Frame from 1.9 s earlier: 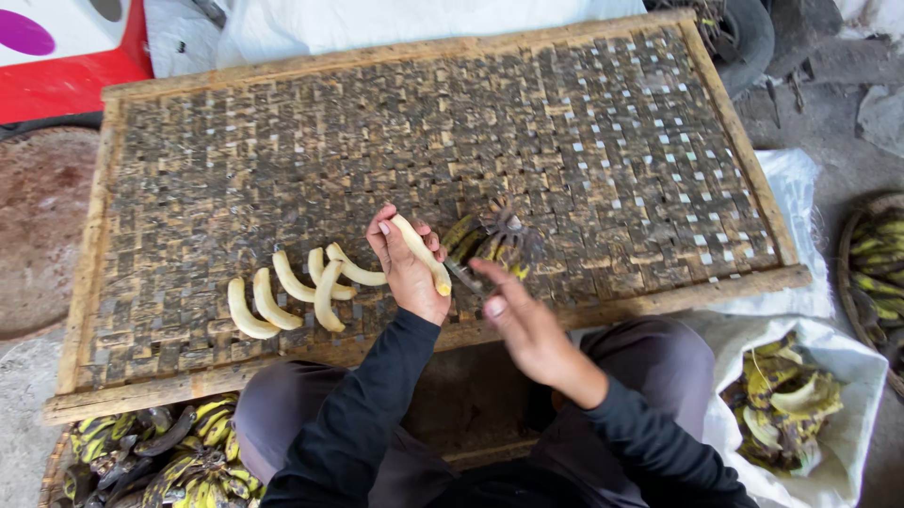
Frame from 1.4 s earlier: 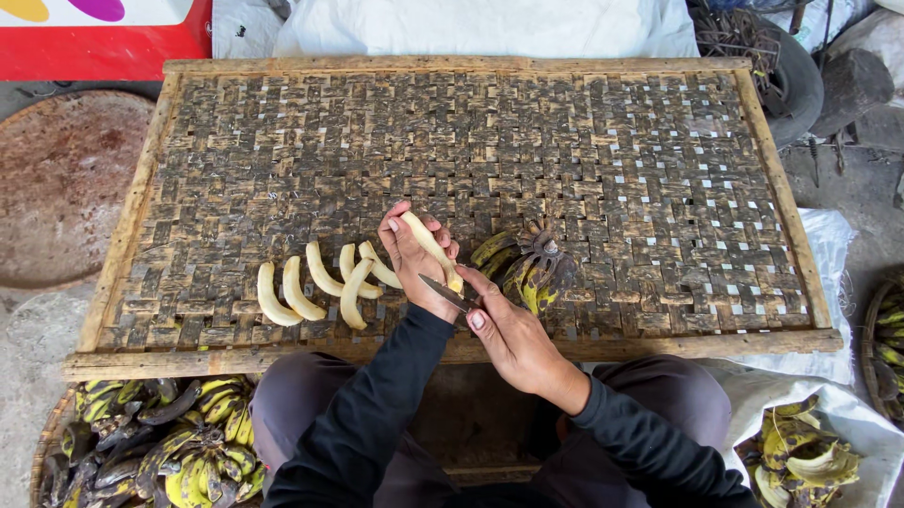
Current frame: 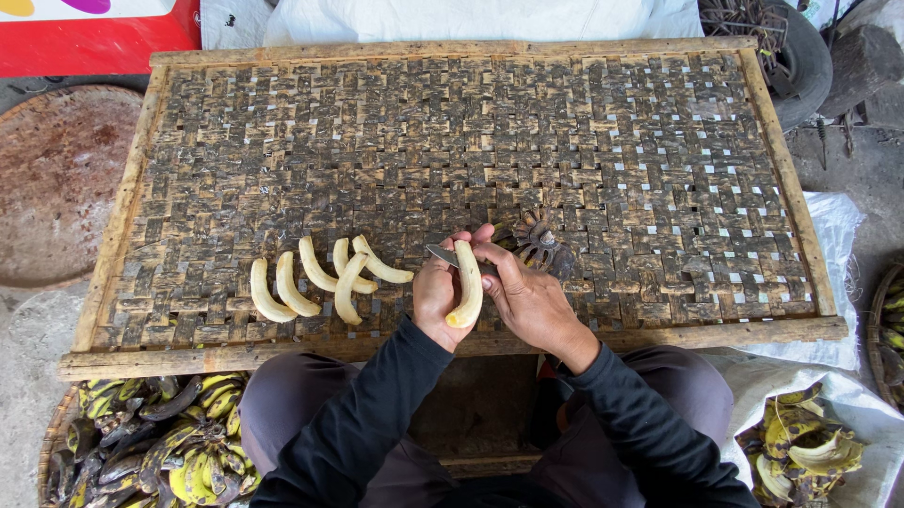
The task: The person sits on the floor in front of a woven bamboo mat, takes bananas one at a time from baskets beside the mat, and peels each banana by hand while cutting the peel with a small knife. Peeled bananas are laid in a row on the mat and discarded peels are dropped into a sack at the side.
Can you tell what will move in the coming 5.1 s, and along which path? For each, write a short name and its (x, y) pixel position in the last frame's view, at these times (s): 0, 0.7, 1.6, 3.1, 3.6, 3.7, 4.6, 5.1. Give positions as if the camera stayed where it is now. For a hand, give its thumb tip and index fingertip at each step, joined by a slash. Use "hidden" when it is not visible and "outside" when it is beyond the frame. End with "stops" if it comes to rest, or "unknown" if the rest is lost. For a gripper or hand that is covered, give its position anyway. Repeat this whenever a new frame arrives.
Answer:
small knife: (444, 255) (508, 205) (543, 200) (577, 197) (485, 253) (485, 250) (483, 232) (524, 224)
peeled banana: (469, 285) (433, 297) (390, 272) stops
curved yellow banana: hidden hidden (510, 282) (477, 266) (486, 259) (490, 258) (498, 252) (501, 248)
left hand: (445, 239)/(462, 238) (436, 247)/(435, 241) (496, 308)/(506, 275) (493, 261)/(483, 229) (480, 269)/(480, 233) (483, 267)/(481, 232) (485, 272)/(484, 243) (495, 258)/(488, 236)
right hand: (482, 280)/(479, 246) (522, 232)/(540, 186) (524, 244)/(545, 236) (555, 222)/(592, 205) (509, 276)/(514, 235) (509, 273)/(516, 234) (505, 260)/(517, 239) (536, 242)/(520, 244)

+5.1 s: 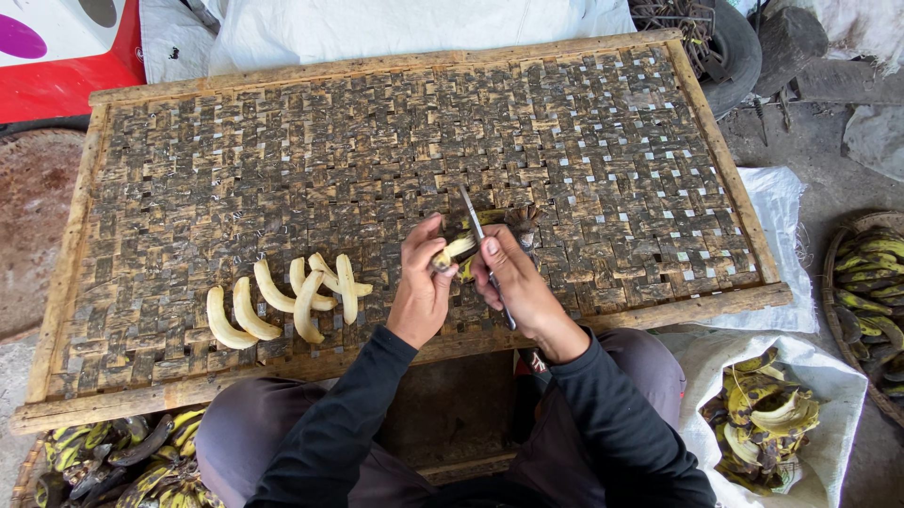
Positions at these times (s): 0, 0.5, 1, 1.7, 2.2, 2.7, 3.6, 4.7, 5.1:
small knife: (475, 226) (592, 185) (870, 353) (443, 237) (458, 231) (487, 228) hidden (426, 313) (421, 313)
curved yellow banana: (455, 251) (359, 217) (398, 249) (437, 256) (447, 276) (457, 280) (445, 278) (405, 271) (409, 274)
strip of banana peel: hidden (544, 221) (830, 373) hidden hidden hidden hidden hidden hidden
left hand: (450, 262)/(439, 241) (335, 231)/(320, 209) (373, 234)/(387, 227) (421, 257)/(434, 247) (423, 264)/(440, 252) (445, 258)/(442, 238) (432, 244)/(441, 228) (364, 247)/(376, 230) (369, 249)/(382, 233)
right hand: (488, 242)/(474, 246) (600, 219)/(581, 222) (868, 358)/(822, 377) (458, 262)/(470, 238) (459, 261)/(462, 254) (473, 260)/(467, 260) (801, 368)/(802, 388) (450, 342)/(443, 302) (447, 338)/(443, 297)

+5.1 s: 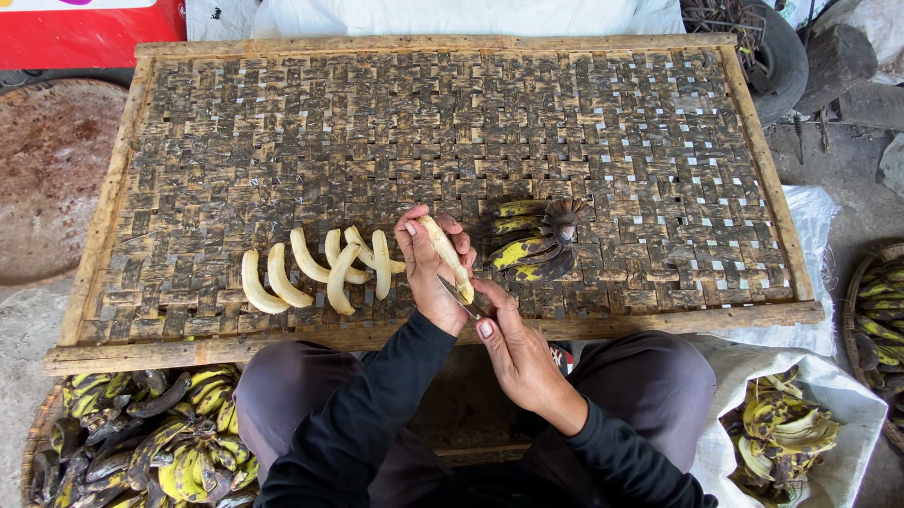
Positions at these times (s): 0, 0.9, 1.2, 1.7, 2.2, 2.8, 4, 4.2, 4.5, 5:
small knife: (456, 295) (440, 253) (413, 253) (420, 240) (479, 230) (607, 213) (561, 215) (544, 215) (574, 207) (515, 239)
curved yellow banana: (446, 255) (464, 281) (442, 283) (425, 290) (425, 277) (425, 262) stops
bunch of dark-spotted bananas: (533, 238) (533, 238) (533, 238) (533, 238) (533, 238) (541, 239) (532, 245) (531, 250) (540, 246) (564, 235)
dark-spotted unpeeled banana: (518, 251) (518, 251) (518, 251) (518, 251) (502, 254) (575, 220) (499, 222) (500, 225) (508, 235) (496, 251)
left hand: (410, 227)/(422, 212) (443, 241)/(461, 242) (428, 249)/(435, 247) (407, 254)/(428, 257) (398, 251)/(385, 227) (504, 293)/(512, 255) (521, 234)/(501, 226) (520, 238)/(506, 237) (510, 253)/(506, 228) (503, 268)/(498, 245)
right hand: (480, 322)/(479, 282) (477, 277)/(476, 247) (456, 275)/(450, 247) (469, 273)/(443, 238) (489, 277)/(513, 236) (584, 210)/(580, 222) (537, 243)/(560, 230) (537, 245)/(559, 232) (555, 235)/(578, 214) (546, 261)/(532, 230)

